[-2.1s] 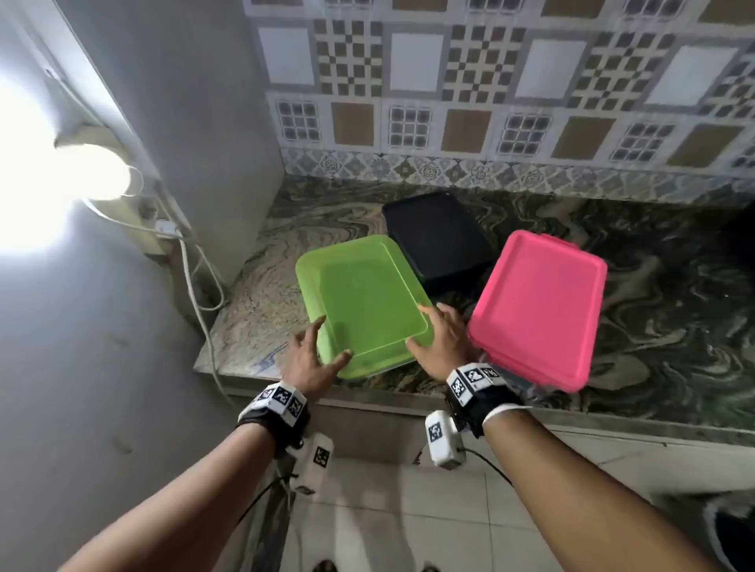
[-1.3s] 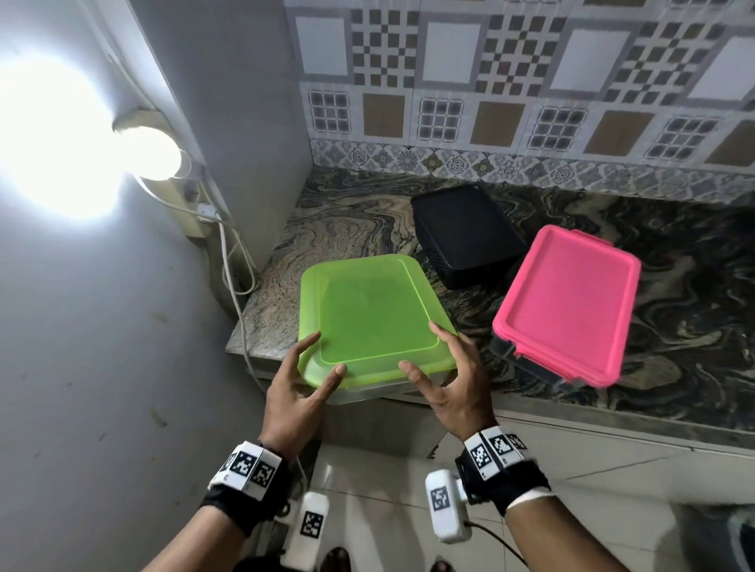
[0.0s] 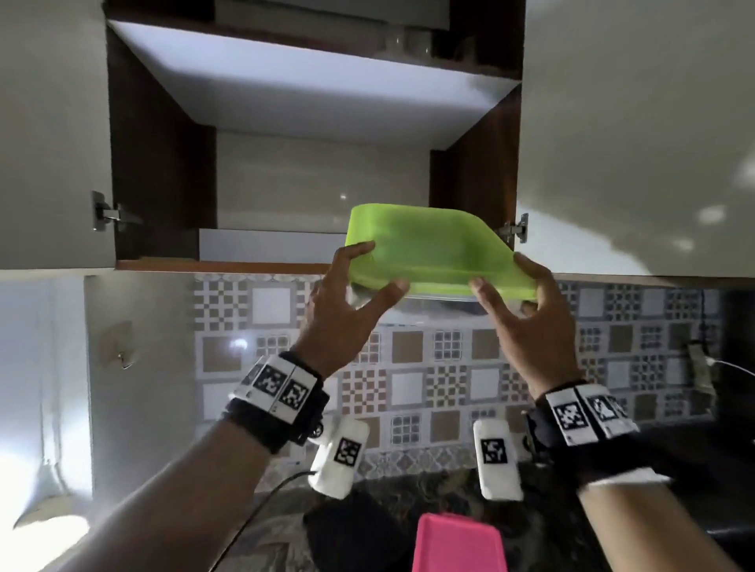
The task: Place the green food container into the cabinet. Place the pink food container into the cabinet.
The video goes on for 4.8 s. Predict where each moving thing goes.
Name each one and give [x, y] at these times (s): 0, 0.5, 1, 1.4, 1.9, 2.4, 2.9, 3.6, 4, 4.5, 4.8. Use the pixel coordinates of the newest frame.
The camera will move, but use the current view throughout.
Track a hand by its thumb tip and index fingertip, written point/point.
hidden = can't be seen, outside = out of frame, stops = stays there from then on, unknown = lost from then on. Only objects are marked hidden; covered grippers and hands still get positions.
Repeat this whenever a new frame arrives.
green-lidded clear food container: [432, 259] [439, 242] [435, 248] [437, 249] stops
pink-lidded clear food container: [459, 546] [459, 546] [459, 546] [459, 546] [459, 546] [459, 546] outside outside [446, 471] [341, 260] [314, 236]
left hand: [406, 285]/[377, 249] [417, 255]/[392, 223] [409, 257]/[397, 227] [407, 252]/[396, 223] [417, 292]/[401, 260] outside outside outside [389, 535]/[359, 452] [288, 266]/[282, 242] [270, 200]/[275, 213]
right hand: [476, 278]/[511, 256] [454, 234]/[486, 222] [447, 254]/[469, 224] [460, 257]/[480, 225] [465, 292]/[477, 264] outside outside outside outside/[553, 490] [384, 283]/[402, 249] [346, 209]/[366, 218]

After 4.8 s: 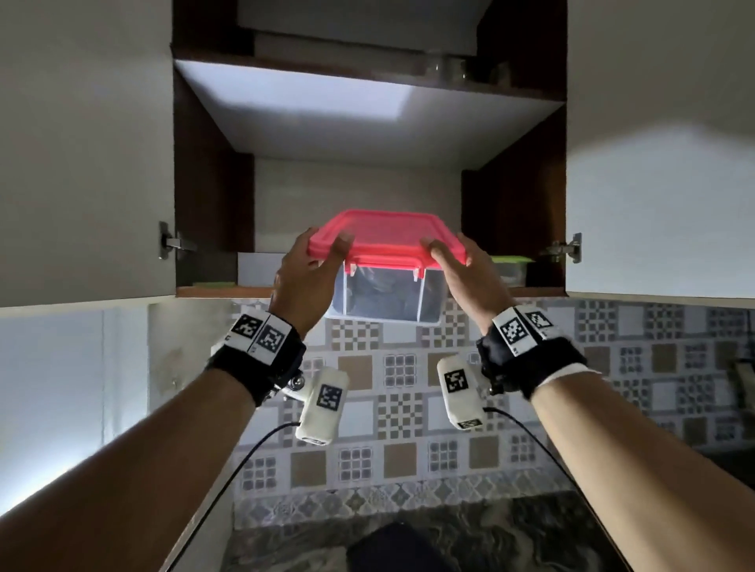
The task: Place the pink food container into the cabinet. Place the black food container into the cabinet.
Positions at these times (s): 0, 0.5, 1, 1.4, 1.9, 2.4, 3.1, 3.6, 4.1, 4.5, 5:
black lidded basket container: [398, 551] [398, 551] [398, 551] [398, 551] [398, 551] [406, 568] outside [358, 527] [294, 364] [288, 263] [289, 252]
left hand: [349, 228]/[344, 239] [354, 231]/[334, 214] [370, 259]/[339, 226] [367, 267]/[337, 231] [388, 463]/[378, 436] outside outside outside/[277, 523] [220, 404]/[187, 329] [255, 242]/[214, 215] [271, 229]/[245, 230]
right hand: [425, 235]/[430, 241] [424, 217]/[420, 252] [416, 250]/[435, 239] [417, 266]/[426, 261] [450, 467]/[447, 458] outside/[443, 548] outside outside/[427, 498] [354, 390]/[370, 330] [316, 247]/[325, 244] [302, 242]/[319, 241]

